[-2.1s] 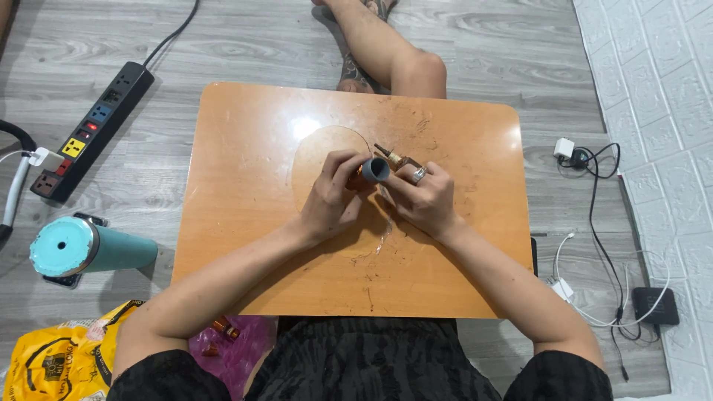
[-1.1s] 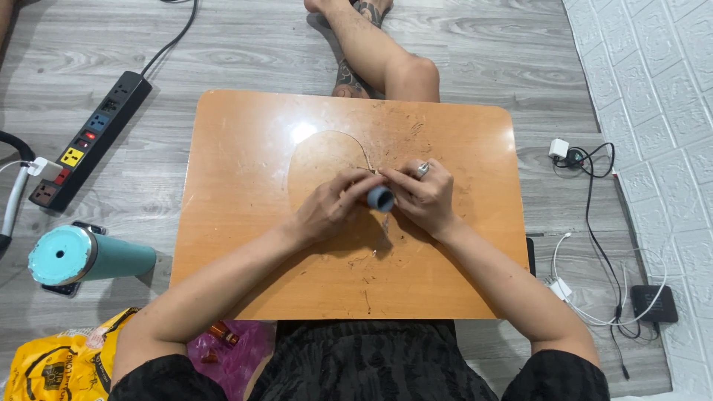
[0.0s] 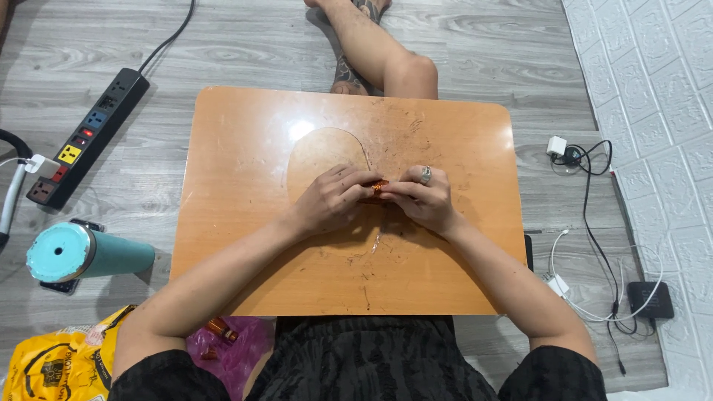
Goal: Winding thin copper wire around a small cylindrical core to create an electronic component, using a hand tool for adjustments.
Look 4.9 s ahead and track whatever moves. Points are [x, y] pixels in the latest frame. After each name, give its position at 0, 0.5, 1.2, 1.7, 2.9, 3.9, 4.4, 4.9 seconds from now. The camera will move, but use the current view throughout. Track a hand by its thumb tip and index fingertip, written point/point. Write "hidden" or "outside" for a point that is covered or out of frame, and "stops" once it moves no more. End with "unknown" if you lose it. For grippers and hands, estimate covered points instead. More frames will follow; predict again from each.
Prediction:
gray tube wound with copper wire: [378, 188] [389, 208] [358, 166] [343, 151] [362, 211] [292, 137] [261, 121] [357, 194]
brown motor rotor with metal shaft: hidden hidden [385, 212] [395, 217] [410, 216] [407, 195] [420, 172] [454, 189]
left hand: [365, 189]/[370, 192] [374, 217]/[387, 202] [366, 176]/[360, 140] [356, 160]/[340, 123] [370, 200]/[364, 206] [280, 119]/[302, 119] [243, 109]/[259, 99] [359, 184]/[374, 187]
right hand: [382, 193]/[385, 189] [384, 194]/[388, 194] [383, 180]/[382, 180] [376, 190]/[374, 168] [387, 195]/[377, 175] [400, 211]/[396, 181] [417, 185]/[407, 160] [431, 184]/[404, 134]

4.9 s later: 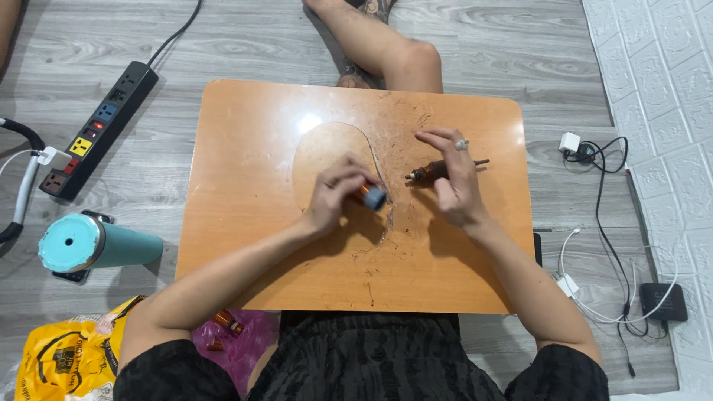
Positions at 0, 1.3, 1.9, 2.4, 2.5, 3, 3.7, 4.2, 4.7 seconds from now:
gray tube wound with copper wire: [365, 193] [373, 171] [361, 166] [376, 181] [386, 198] [392, 207] [351, 161] [340, 157] [351, 159]
left hand: [367, 182]/[382, 186] [360, 165]/[381, 155] [375, 174]/[362, 143] [390, 200]/[391, 163] [392, 218]/[397, 159] [389, 220]/[407, 199] [362, 170]/[359, 141] [359, 163]/[341, 127] [370, 167]/[356, 129]
right hand: [439, 183]/[413, 133] [396, 177]/[391, 174] [392, 195]/[382, 189] [405, 179]/[396, 177] [405, 177]/[395, 176] [397, 177]/[391, 171] [398, 182]/[389, 178] [395, 185]/[387, 179] [394, 186]/[385, 189]

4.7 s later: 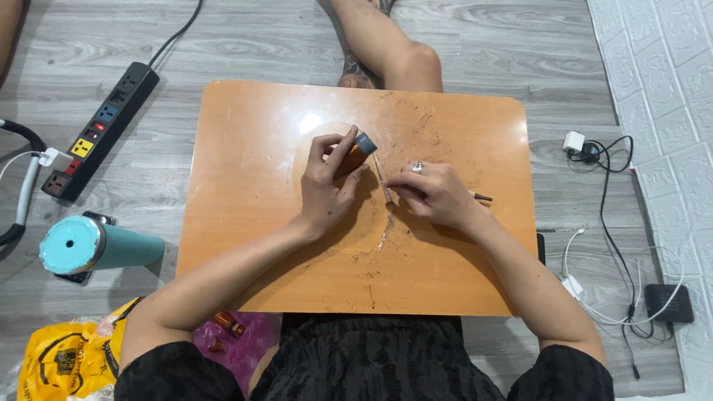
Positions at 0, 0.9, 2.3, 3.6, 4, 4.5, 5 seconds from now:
gray tube wound with copper wire: [352, 157] [390, 200] [355, 158] [378, 189] [368, 183] [372, 202] [378, 213]
brown motor rotor with metal shaft: [459, 192] hidden [403, 183] [415, 177] [414, 158] [400, 163] [421, 173]
left hand: [371, 165]/[357, 126] [388, 213]/[407, 176] [375, 164]/[365, 136] [388, 212]/[398, 184] [386, 199]/[388, 167] [386, 216]/[384, 183] [378, 233]/[385, 197]
right hand: [396, 184]/[387, 187] [401, 177]/[404, 174] [385, 184]/[380, 181] [399, 173]/[394, 163] [394, 192]/[381, 165] [396, 196]/[377, 191] [385, 187]/[373, 183]

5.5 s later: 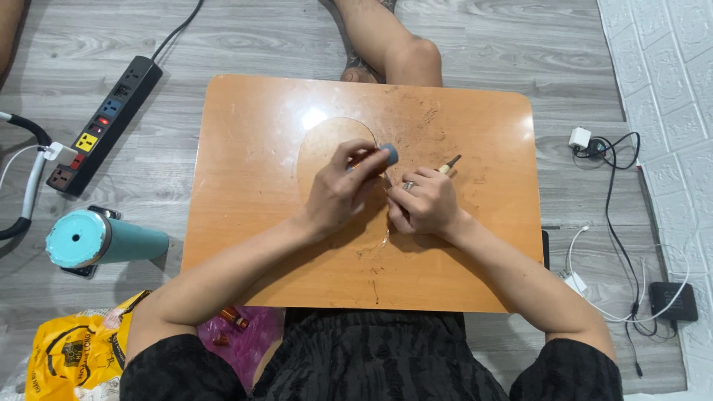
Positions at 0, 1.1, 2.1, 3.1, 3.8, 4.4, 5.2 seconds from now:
gray tube wound with copper wire: [371, 163] [378, 222] [385, 204] [355, 141] [350, 142] [383, 193] [381, 179]
brown motor rotor with metal shaft: [431, 180] [416, 187] [420, 165] [384, 157] [382, 153] [381, 241] [381, 241]
left hand: [381, 172]/[388, 149] [366, 234]/[394, 167] [387, 225]/[401, 187] [352, 159]/[348, 107] [371, 153]/[353, 116] [384, 205]/[390, 183] [387, 195]/[393, 164]
right hand: [389, 196]/[399, 199] [396, 197]/[394, 184] [372, 193]/[374, 167] [402, 163]/[384, 155] [390, 172]/[383, 171] [403, 161]/[400, 165] [389, 172]/[386, 169]

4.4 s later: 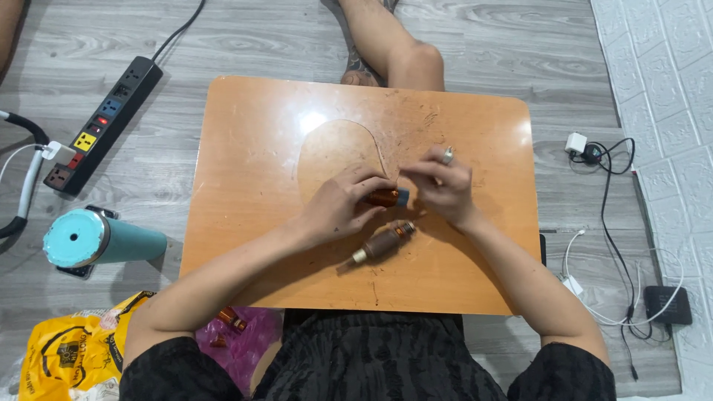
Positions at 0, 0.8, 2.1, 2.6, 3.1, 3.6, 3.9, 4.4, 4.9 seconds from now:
gray tube wound with copper wire: [384, 197] [382, 183] [381, 175] [386, 170] [410, 143] [430, 127] [425, 131] [413, 145] [387, 176]
brown motor rotor with metal shaft: [382, 245] [382, 245] hidden hidden [411, 229] [387, 186] [383, 179] [337, 196] [337, 196]
left hand: [385, 209]/[391, 187] [388, 199]/[394, 168] [436, 330]/[433, 325] [457, 336]/[451, 336] [371, 231]/[379, 227] [351, 162]/[359, 152] [393, 201]/[393, 199] [363, 174]/[383, 144] [395, 194]/[398, 151]
right hand: [404, 165]/[401, 169] [391, 176]/[388, 173] [389, 179]/[384, 173] [395, 174]/[388, 168] [424, 141]/[428, 163] [445, 124]/[445, 147] [438, 128]/[438, 149] [428, 144]/[425, 158] [391, 181]/[393, 179]

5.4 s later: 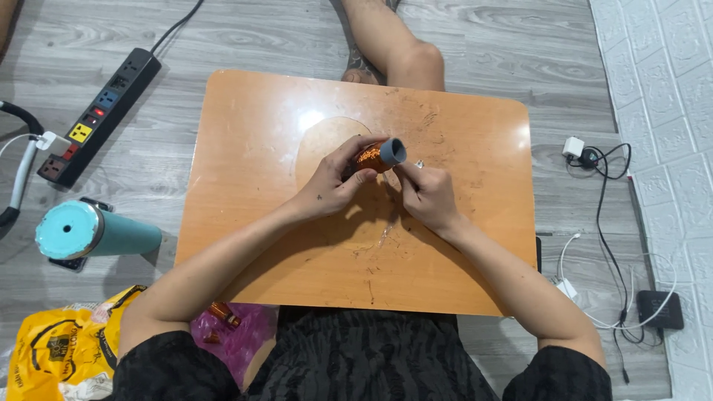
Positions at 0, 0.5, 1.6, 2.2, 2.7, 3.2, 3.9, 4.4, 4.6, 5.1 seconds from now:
gray tube wound with copper wire: [374, 157] [375, 160] [388, 187] [386, 185] [371, 158] [361, 144] [378, 174] [372, 182] [372, 166] [362, 146]
left hand: [378, 171]/[389, 135] [385, 174]/[383, 138] [381, 193]/[391, 171] [371, 184]/[399, 177] [372, 170]/[382, 140] [368, 152]/[370, 126] [375, 180]/[385, 162] [372, 196]/[369, 170] [376, 182]/[383, 143] [372, 157]/[363, 122]
right hand: [398, 166]/[387, 165] [389, 191]/[386, 193] [402, 161]/[403, 156] [413, 167]/[393, 144] [384, 184]/[379, 177] [393, 185]/[376, 179] [408, 155]/[405, 158] [388, 166]/[379, 174] [394, 167]/[388, 174] [380, 190]/[368, 193]

